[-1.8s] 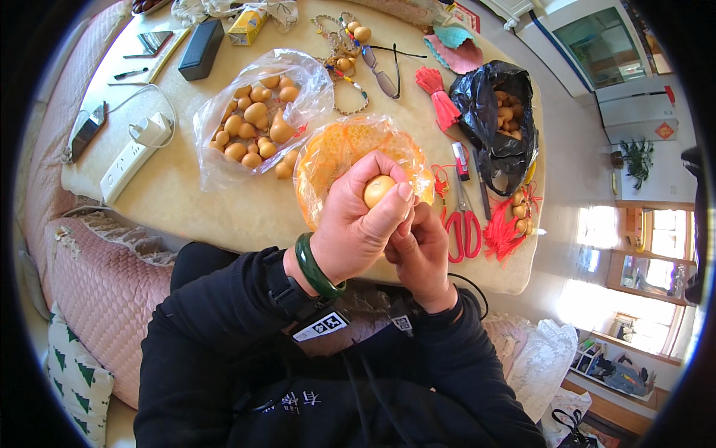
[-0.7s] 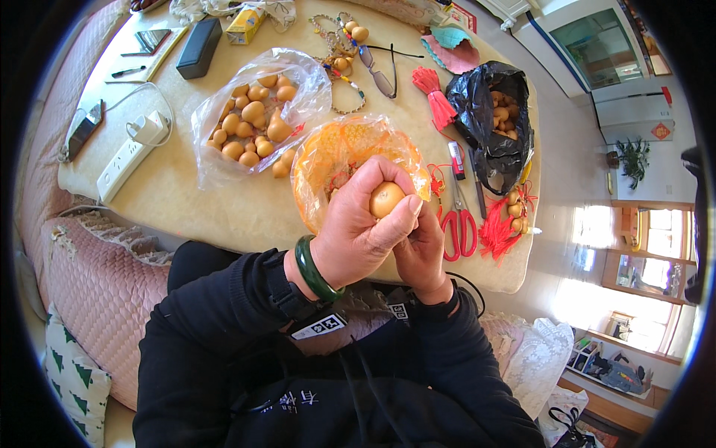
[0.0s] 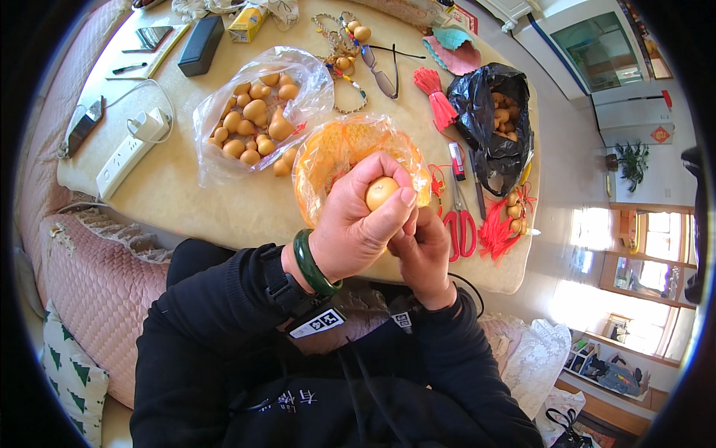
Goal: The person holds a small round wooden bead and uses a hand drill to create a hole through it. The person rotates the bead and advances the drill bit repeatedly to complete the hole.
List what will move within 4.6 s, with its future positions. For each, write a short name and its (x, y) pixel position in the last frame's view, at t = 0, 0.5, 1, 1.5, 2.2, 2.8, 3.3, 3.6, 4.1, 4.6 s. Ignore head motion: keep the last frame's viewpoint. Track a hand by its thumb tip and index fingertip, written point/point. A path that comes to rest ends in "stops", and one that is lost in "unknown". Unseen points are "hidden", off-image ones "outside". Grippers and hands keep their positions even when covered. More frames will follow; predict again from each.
small tan gourd-shaped bead: (381, 194) (382, 193) (384, 195) (384, 180) (374, 182) (377, 190) (376, 188) (377, 180) (369, 173) (378, 178)
left hand: (416, 195)/(407, 194) (417, 196)/(409, 197) (416, 198)/(408, 196) (415, 183)/(409, 177) (406, 174)/(402, 182) (413, 186)/(406, 189) (411, 182)/(405, 189) (407, 176)/(399, 173) (396, 167)/(393, 170) (405, 175)/(402, 171)

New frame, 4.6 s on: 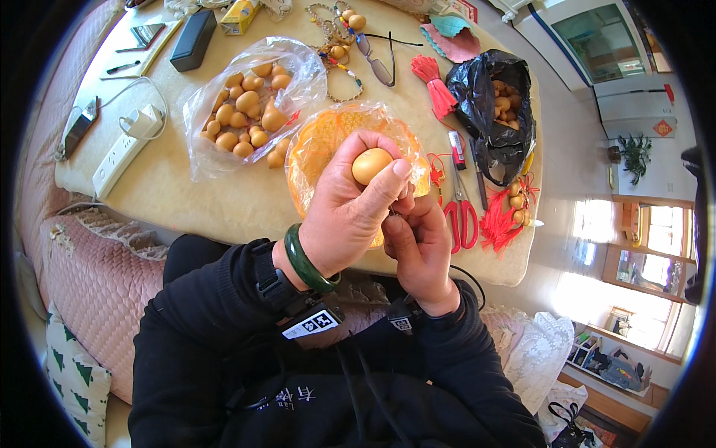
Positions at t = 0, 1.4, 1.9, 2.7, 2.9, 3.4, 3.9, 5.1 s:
small tan gourd-shaped bead: (371, 167) (363, 160) (362, 162) (338, 138) (338, 140) (340, 143) (353, 166) (377, 160)
black-handled hand drill: (393, 213) (382, 209) (388, 216) (374, 206) (379, 210) (377, 212) (373, 212) (420, 175)
left hand: (400, 163)/(396, 159) (391, 153)/(388, 151) (393, 156)/(388, 156) (366, 129)/(362, 132) (362, 126)/(359, 138) (362, 129)/(358, 133) (358, 131)/(355, 136) (382, 169)/(389, 142)
right hand: (388, 220)/(395, 215) (385, 218)/(386, 214) (380, 216)/(387, 212) (381, 218)/(377, 212) (379, 217)/(380, 210) (379, 219)/(378, 213) (378, 224)/(374, 220) (445, 175)/(443, 164)

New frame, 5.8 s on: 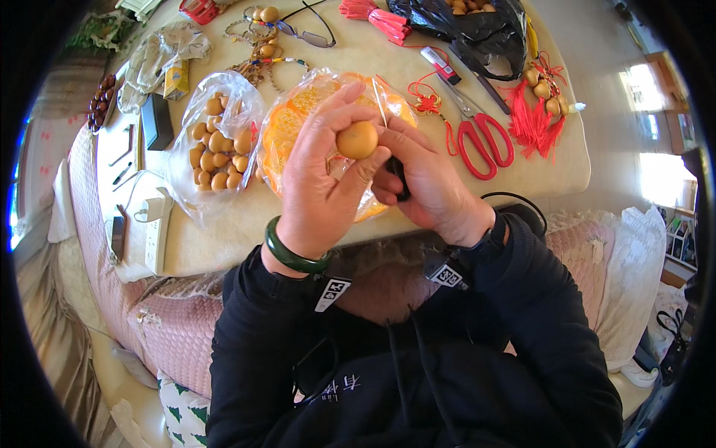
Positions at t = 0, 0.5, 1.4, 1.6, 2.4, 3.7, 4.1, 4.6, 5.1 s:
small tan gourd-shaped bead: (357, 139) (362, 146) (356, 154) (358, 155) (357, 153) (297, 123) (295, 123) (293, 130) (293, 131)
black-handled hand drill: (393, 164) (396, 160) (386, 167) (389, 168) (390, 165) (371, 168) stops
left hand: (374, 149)/(366, 113) (445, 303)/(447, 267) outside (408, 427)/(397, 440) (338, 302)/(294, 274) (274, 114)/(296, 95) (285, 115)/(296, 94) (293, 122)/(303, 100) (294, 122)/(303, 105)
right hand: (383, 123)/(371, 131) (385, 122)/(370, 140) (377, 130)/(358, 140) (377, 130)/(355, 137) (374, 127)/(356, 139) (370, 177)/(350, 152) (370, 178)/(352, 152) (368, 179)/(353, 157) (367, 178)/(353, 159)

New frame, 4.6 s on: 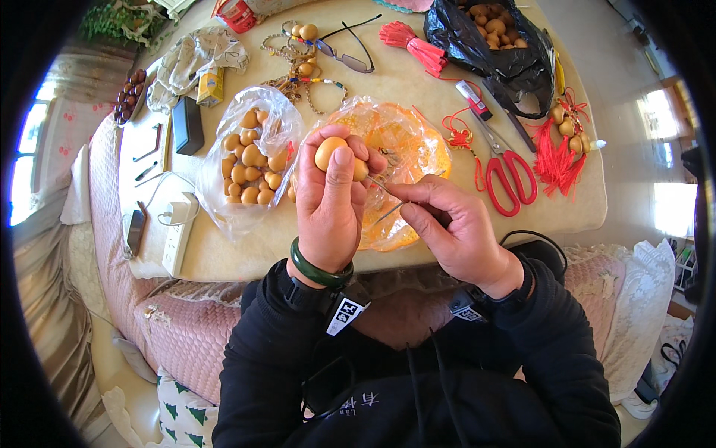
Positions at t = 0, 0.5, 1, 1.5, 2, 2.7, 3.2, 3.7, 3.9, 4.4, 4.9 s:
small tan gourd-shaped bead: (337, 158) (337, 159) (337, 161) (339, 178) hidden hidden hidden hidden hidden hidden hidden
black-handled hand drill: (409, 204) (411, 206) (400, 205) (405, 214) (402, 217) (401, 218) (381, 212) (400, 217) (397, 216) (392, 216) (382, 214)
left hand: (338, 151)/(348, 129) (340, 151)/(348, 134) (340, 150)/(348, 135) (321, 140)/(335, 152) (319, 146)/(329, 164) (318, 149)/(329, 165) (320, 149)/(329, 166) (321, 148)/(333, 164) (321, 149)/(333, 165) (323, 149)/(332, 170) (322, 149)/(333, 172)
right hand: (404, 212)/(391, 189) (403, 212)/(391, 191) (401, 215)/(390, 201) (396, 219)/(391, 204) (394, 227)/(392, 217) (388, 217)/(386, 213) (386, 225)/(384, 219) (389, 219)/(384, 215) (388, 222)/(387, 218) stops

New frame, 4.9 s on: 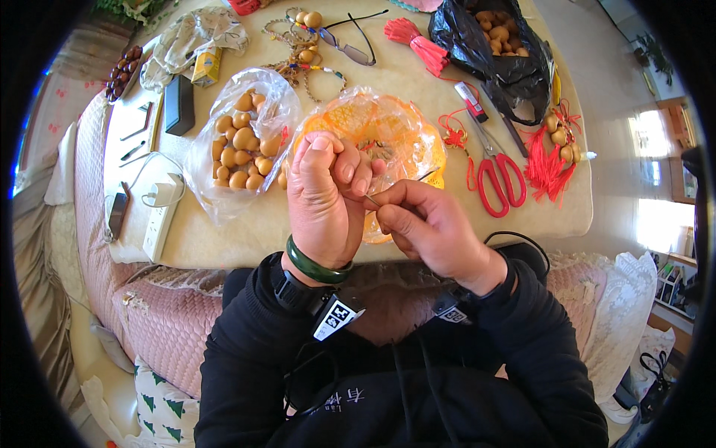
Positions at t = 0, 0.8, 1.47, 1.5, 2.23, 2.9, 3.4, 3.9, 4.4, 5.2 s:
black-handled hand drill: (377, 205) (396, 211) (398, 211) (399, 211) (399, 212) (399, 212) (394, 209) (381, 205) (400, 212) (401, 214)
left hand: (323, 133)/(332, 158) (328, 136)/(334, 158) (332, 137)/(341, 160) (332, 137)/(341, 160) (336, 137)/(342, 160) (334, 137)/(343, 159) (335, 137)/(344, 161) stops

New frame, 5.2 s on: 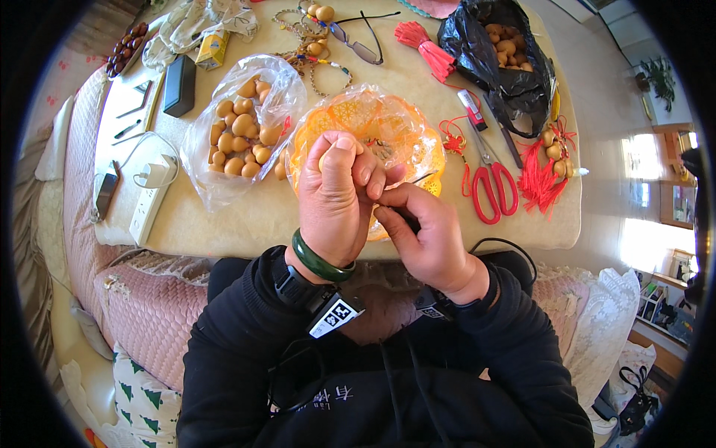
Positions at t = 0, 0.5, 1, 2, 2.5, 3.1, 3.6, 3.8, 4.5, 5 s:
small tan gourd-shaped bead: (323, 164) (325, 164) (325, 164) (329, 163) (330, 163) (344, 171) (346, 174) (345, 169) (337, 164) (343, 169)
black-handled hand drill: (399, 213) (380, 205) (395, 209) (386, 203) (401, 210) (387, 206) stops
left hand: (349, 131)/(354, 156) (350, 133)/(355, 159) (351, 136)/(357, 159) (353, 135)/(358, 156) (354, 139)/(359, 159) (366, 147)/(369, 157) (373, 152)/(373, 159) (367, 145)/(371, 154) (356, 133)/(364, 151) (366, 142)/(371, 152)
right hand: (385, 207)/(380, 198) (381, 214)/(375, 207) (380, 207)/(375, 199) (387, 214)/(383, 209) (384, 207)/(381, 202) (390, 209)/(388, 210) (393, 209)/(390, 210) (392, 208)/(386, 207) (392, 211)/(377, 213) (386, 217)/(377, 213)

